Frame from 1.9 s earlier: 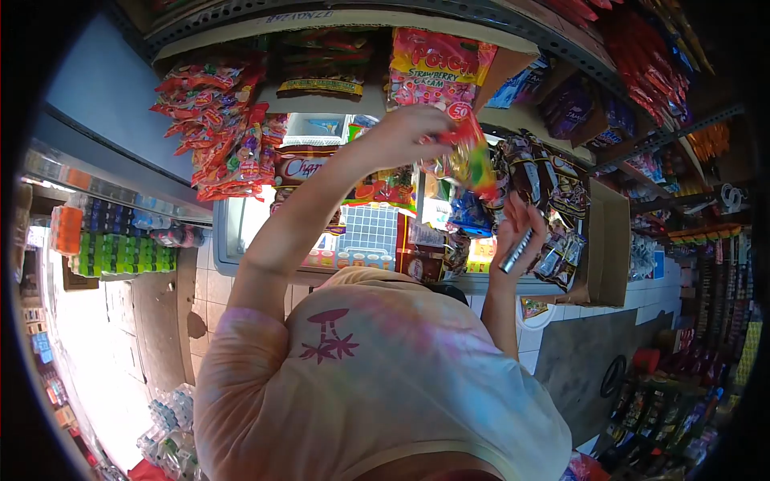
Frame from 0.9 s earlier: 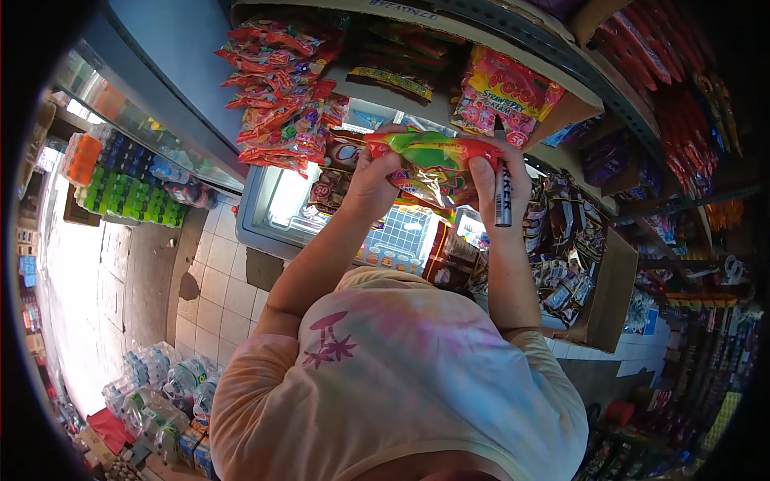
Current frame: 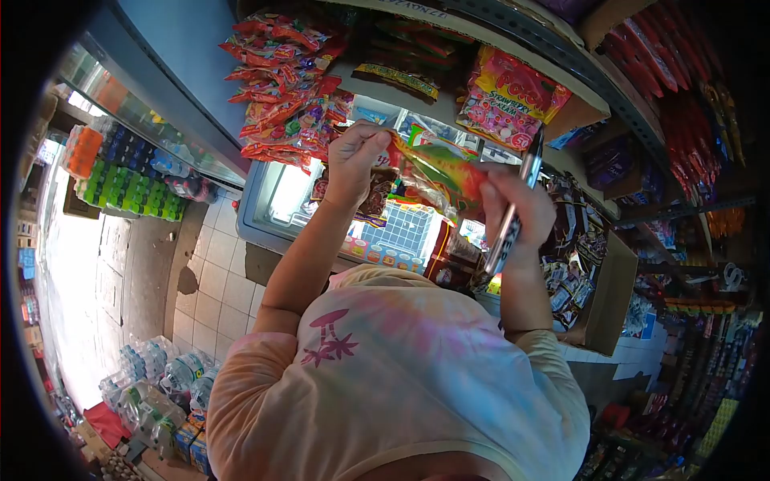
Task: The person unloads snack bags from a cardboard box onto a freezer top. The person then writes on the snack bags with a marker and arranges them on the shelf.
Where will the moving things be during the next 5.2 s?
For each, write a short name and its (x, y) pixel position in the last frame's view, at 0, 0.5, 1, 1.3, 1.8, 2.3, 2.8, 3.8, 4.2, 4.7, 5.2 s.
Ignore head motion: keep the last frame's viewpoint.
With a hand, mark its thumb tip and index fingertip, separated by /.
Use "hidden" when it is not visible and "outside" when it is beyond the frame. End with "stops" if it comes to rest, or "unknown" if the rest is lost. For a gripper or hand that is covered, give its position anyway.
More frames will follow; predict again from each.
red Frooty Rainbow lollipop bag: (438, 176) (436, 162) (474, 147) (486, 151) (460, 155) (427, 142) (403, 134) (418, 149) (415, 155) (427, 176) (420, 186)
black and silver marker: (510, 222) (533, 174) (560, 165) (570, 169) (547, 164) (526, 173) (444, 181) (503, 193) (500, 193) (479, 179) (437, 200)
left hand: (383, 136)/(389, 134) (364, 125)/(377, 123) (411, 194)/(416, 187) (398, 195)/(398, 192) (398, 145)/(402, 135) (396, 84)/(405, 83) (345, 77)/(359, 73) (391, 175)/(421, 150) (400, 166)/(408, 144) (404, 171)/(406, 157) (401, 191)/(400, 175)
right hand: (502, 168)/(510, 167) (510, 132)/(513, 133) (554, 129)/(555, 130) (566, 136)/(563, 138) (544, 134)/(542, 135) (510, 137)/(509, 131) (435, 177)/(425, 149) (460, 171)/(490, 149) (471, 178)/(494, 159) (466, 160)/(470, 157) (419, 196)/(426, 173)

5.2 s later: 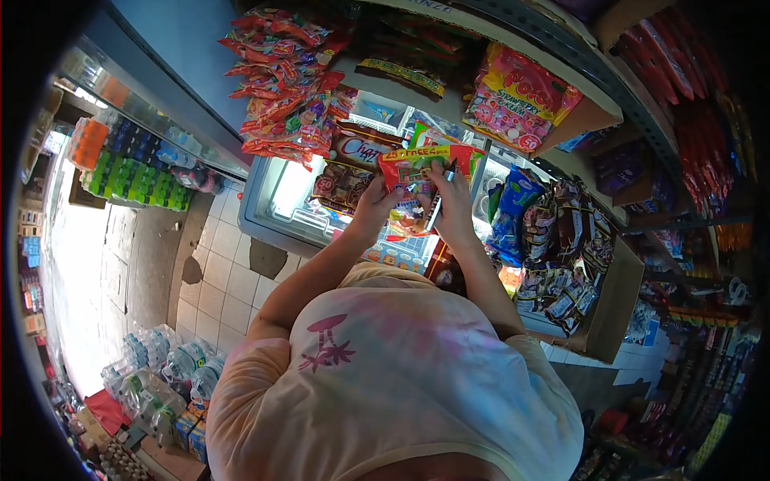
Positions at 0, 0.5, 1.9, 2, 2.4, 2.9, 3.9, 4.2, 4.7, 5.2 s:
red Frooty Rainbow lollipop bag: (421, 188) (427, 193) (412, 200) stops
black and silver marker: (439, 202) (464, 222) (477, 173) (478, 173) (482, 177) (481, 175) (472, 173) (475, 171) (472, 170) (468, 172)
left hand: (402, 191)/(402, 175) (441, 220)/(451, 197) (410, 145)/(406, 146) (403, 119)/(397, 115) (313, 40)/(294, 11) (298, 52)/(281, 32) (410, 163)/(405, 160) (411, 157)/(413, 161) stops
right hand: (421, 197)/(428, 174) (450, 206)/(470, 181) (451, 159)/(457, 159) (452, 159)/(458, 160) (455, 160)/(459, 162) (455, 160)/(457, 161) (445, 163)/(450, 166) (446, 159)/(451, 164) (440, 160)/(447, 164) (435, 162)/(443, 168)

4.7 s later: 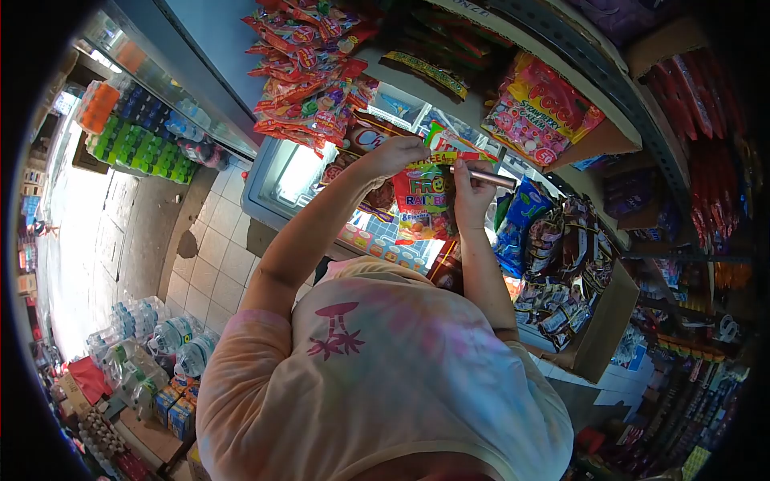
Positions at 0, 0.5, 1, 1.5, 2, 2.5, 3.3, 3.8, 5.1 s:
red Frooty Rainbow lollipop bag: (423, 198) (423, 199) (425, 198) (426, 196) (434, 196) (424, 193) (328, 35) outside (317, 2)
black and silver marker: (487, 177) (483, 179) (491, 177) (490, 175) (520, 185) (486, 221) (412, 101) (452, 173) (524, 286)
left hand: (429, 152)/(430, 157) (427, 152)/(430, 158) (428, 152)/(430, 158) (428, 152)/(430, 158) (428, 156)/(432, 162) (420, 146)/(423, 156) (261, 37)/(278, 31) outside (435, 227)/(454, 216)
right hand: (456, 163)/(463, 168) (451, 164)/(458, 171) (461, 164)/(466, 171) (460, 163)/(465, 171) (495, 161)/(500, 159) (455, 208)/(466, 191) (386, 80)/(384, 68) (443, 151)/(447, 139) (527, 262)/(538, 252)

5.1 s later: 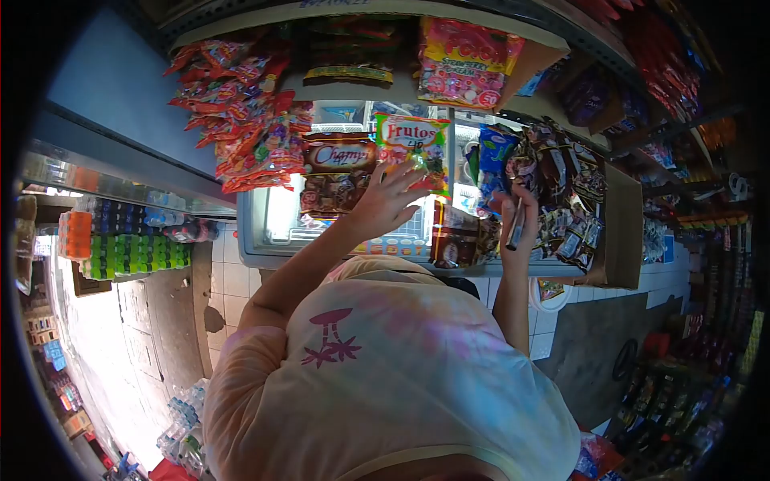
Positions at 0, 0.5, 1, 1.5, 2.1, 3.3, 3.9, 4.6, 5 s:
black and silver marker: (516, 225) (523, 212) (590, 235) (603, 274) hidden (524, 255) (516, 232) (509, 230) (513, 235)
brown chocolate candy bag: (511, 234) (511, 234) (511, 234) (511, 234) (553, 230) (502, 238) (490, 241) (481, 232) (483, 237)
left hand: (413, 206)/(425, 189) (294, 104)/(292, 81) (423, 204)/(440, 182) (475, 236)/(475, 204) (472, 247)/(478, 222) (475, 240)/(480, 220) (390, 47)/(388, 29) (375, 32)/(380, 14) (379, 31)/(377, 8)
right hand: (509, 202)/(516, 188) (514, 193)/(516, 179) (589, 209)/(599, 199) (602, 255)/(620, 254) (520, 248)/(539, 231) (499, 245)/(516, 218) (502, 218)/(513, 194) (492, 214)/(500, 195) (495, 221)/(504, 200)

